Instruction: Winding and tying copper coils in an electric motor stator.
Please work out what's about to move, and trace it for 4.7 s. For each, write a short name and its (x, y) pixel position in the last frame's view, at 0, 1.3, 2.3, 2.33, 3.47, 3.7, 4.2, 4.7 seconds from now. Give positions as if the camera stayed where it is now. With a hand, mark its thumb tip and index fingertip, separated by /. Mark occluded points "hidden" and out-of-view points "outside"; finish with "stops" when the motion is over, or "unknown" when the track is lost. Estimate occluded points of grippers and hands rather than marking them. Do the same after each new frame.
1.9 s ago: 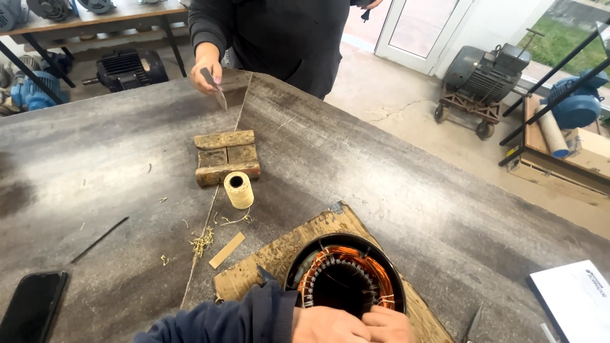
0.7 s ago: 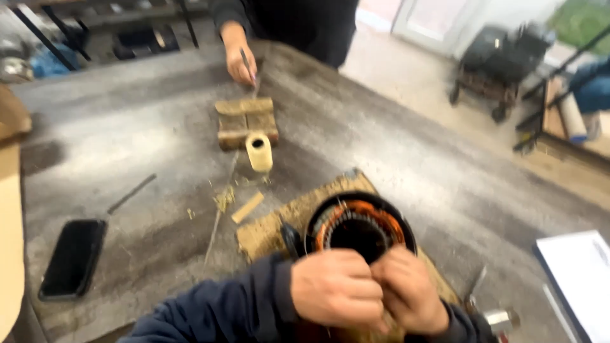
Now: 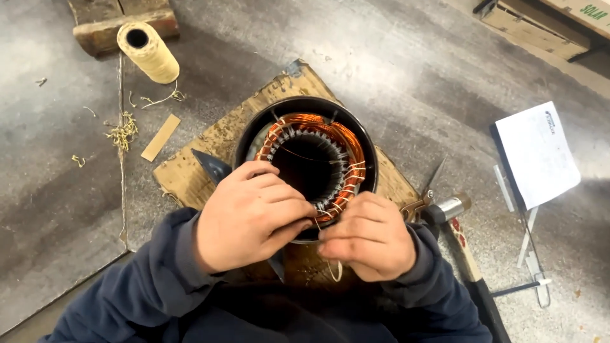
motor stator with copper coils in black housing: (306, 167) (295, 159) (300, 156) (300, 156) (307, 164) (311, 172) stops
cream lacing cord: (334, 269) (310, 261) (327, 229) (326, 227) (308, 195) (304, 187) (328, 189) (314, 230)
left hand: (307, 225)/(310, 212) (298, 244)/(301, 217) (294, 230)/(309, 208) (294, 230)/(309, 208) (319, 284)/(309, 225) (321, 286)/(306, 235) (306, 245)/(308, 227) (300, 242)/(303, 227)
right hand: (327, 249)/(322, 245) (322, 219)/(319, 206) (335, 252)/(335, 234) (333, 255)/(335, 236) (304, 206)/(318, 201) (305, 210)/(290, 201) (341, 199)/(312, 203) (310, 275)/(316, 266)

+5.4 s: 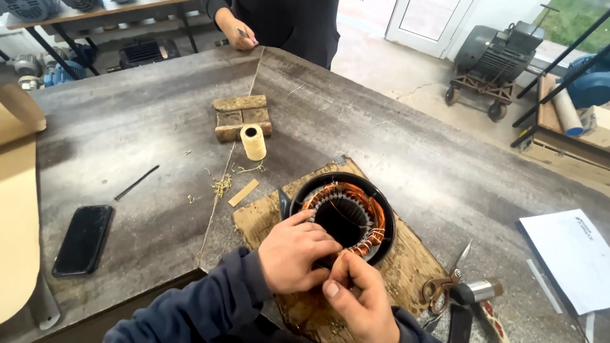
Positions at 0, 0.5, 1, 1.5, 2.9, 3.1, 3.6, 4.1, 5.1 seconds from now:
motor stator with copper coils in black housing: (341, 221) (343, 221) (341, 217) (340, 220) (341, 213) (336, 212) (330, 211) (335, 213) (335, 207)
cream lacing cord: (345, 254) (340, 257) (339, 255) hidden hidden hidden (365, 249) (361, 263) (379, 265)
left hand: (323, 276)/(337, 251) (325, 277)/(337, 251) (328, 274)/(332, 245) (324, 266)/(340, 255) (338, 268)/(322, 259) (337, 262)/(332, 261) (350, 251)/(332, 251) (350, 268)/(335, 262) (327, 246)/(333, 233)
right hand: (334, 282)/(341, 286) (324, 303)/(337, 300) (321, 301)/(342, 298) (327, 299)/(337, 290) (334, 263)/(351, 265) (369, 236)/(370, 240) (337, 257)/(330, 228) (339, 263)/(336, 246) (341, 246)/(344, 245)

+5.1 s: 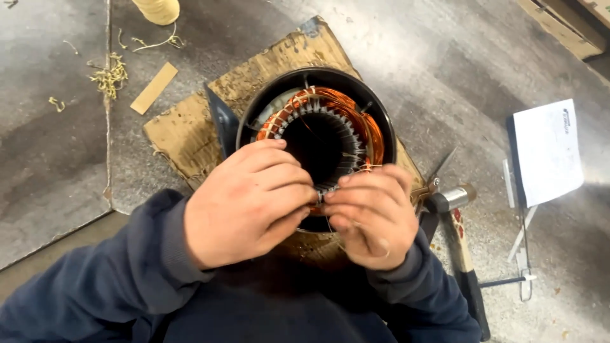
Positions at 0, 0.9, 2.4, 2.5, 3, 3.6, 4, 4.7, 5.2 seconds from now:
motor stator with copper coils in black housing: (315, 149) (305, 132) (313, 137) (313, 136) (314, 132) (319, 133) (312, 140) (318, 157) (311, 152)
cream lacing cord: (381, 248) (310, 205) (322, 202) (328, 213) (336, 191) (336, 177) hidden hidden hidden
left hand: (304, 214)/(315, 197) (295, 204)/(308, 190) (299, 226)/(316, 194) (299, 223)/(315, 193) (301, 220)/(317, 190) (306, 221)/(323, 194) (298, 234)/(318, 204) (294, 239)/(302, 221) (302, 238)/(301, 203)
right hand: (325, 211)/(329, 206) (326, 229)/(322, 226) (337, 216)/(333, 204) (343, 233)/(340, 227) (345, 205)/(364, 223) (335, 194)/(342, 201) (312, 181)/(315, 185) (328, 198)/(329, 231) (345, 196)/(331, 226)

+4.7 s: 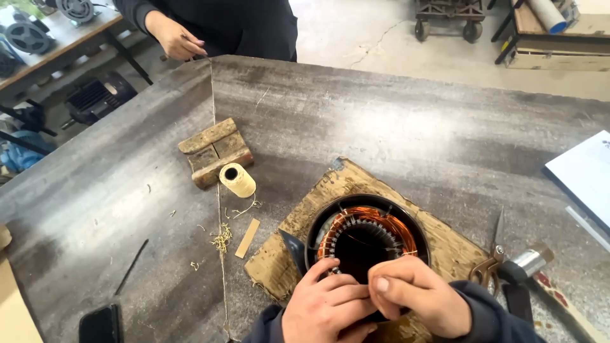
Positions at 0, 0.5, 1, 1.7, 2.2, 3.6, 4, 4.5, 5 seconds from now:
left hand: (370, 326)/(371, 307) (378, 326)/(366, 292) (374, 323)/(374, 306) (374, 320)/(375, 299) (399, 304)/(398, 305) (410, 305)/(380, 310) (397, 328)/(395, 322) (422, 329)/(391, 334) outside
right hand: (379, 279)/(394, 309) (389, 273)/(393, 304) (382, 310)/(391, 324) (407, 332)/(408, 326) (412, 296)/(425, 292) (411, 302)/(413, 295) (425, 311)/(423, 308) (393, 320)/(370, 280) (387, 311)/(384, 296)

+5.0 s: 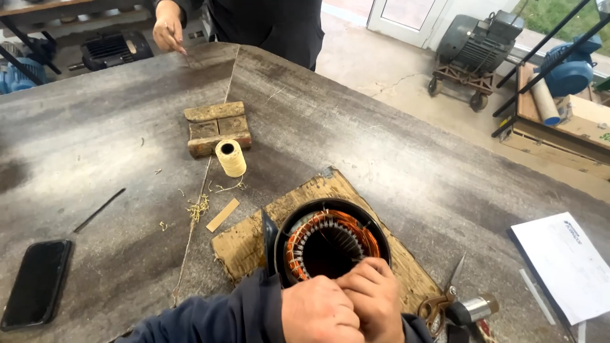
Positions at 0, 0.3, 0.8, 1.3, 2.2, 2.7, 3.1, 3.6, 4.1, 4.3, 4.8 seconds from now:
motor stator with copper coils in black housing: (332, 252) (331, 251) (336, 247) (332, 248) (333, 249) (332, 247) (331, 242) (333, 243) (330, 242) (329, 241) (325, 236)
cream lacing cord: hidden hidden (366, 315) (349, 319) (368, 333) outside (354, 342) (377, 330) outside outside (330, 326)
left hand: outside/(338, 338) (343, 338)/(350, 331) (327, 304)/(332, 282) (329, 301)/(327, 295) (328, 298)/(333, 291) (326, 298)/(331, 291) (321, 290)/(331, 280) (326, 290)/(331, 279) (318, 295)/(335, 282) (320, 298)/(336, 282) (317, 297)/(327, 277)
right hand: (336, 304)/(337, 290) (340, 299)/(342, 286) (336, 304)/(345, 295) (337, 304)/(346, 297) (335, 312)/(342, 299) (331, 324)/(336, 311) (329, 324)/(334, 309) (348, 326)/(348, 311) (332, 336)/(338, 319) (342, 329)/(341, 314) (346, 285)/(342, 267)

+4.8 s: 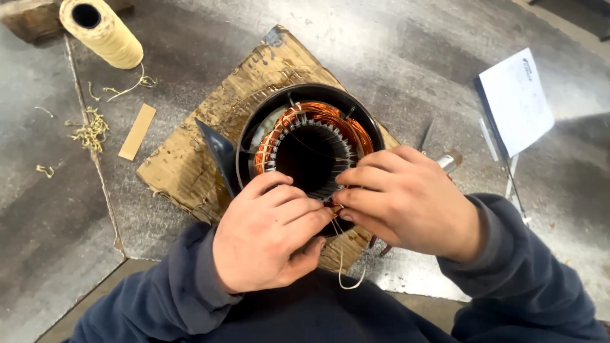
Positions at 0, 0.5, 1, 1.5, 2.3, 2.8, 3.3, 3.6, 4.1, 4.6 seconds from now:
motor stator with copper coils in black housing: (310, 159) (304, 160) (305, 161) (308, 158) (311, 159) (315, 163) (323, 171) (325, 176) (321, 187) (319, 188)
cream lacing cord: (345, 272) (333, 231) (332, 211) (353, 215) (358, 212) (345, 186) (358, 220) (355, 236) (339, 255) (346, 250)
left hand: (318, 241)/(329, 216) (313, 240)/(328, 214) (312, 241)/(326, 218) (312, 237)/(329, 213) (317, 234)/(331, 212) (339, 275)/(333, 221) (332, 249)/(337, 232) (331, 250)/(338, 235) (300, 263)/(325, 236) (304, 263)/(329, 230)
right hand: (350, 216)/(340, 195) (361, 255)/(354, 243) (342, 222)/(335, 204) (376, 240)/(370, 225) (364, 200)/(354, 210) (352, 198)/(336, 215) (381, 238)/(359, 256) (375, 275)/(357, 276) (365, 279)/(346, 282) (362, 338)/(341, 306)

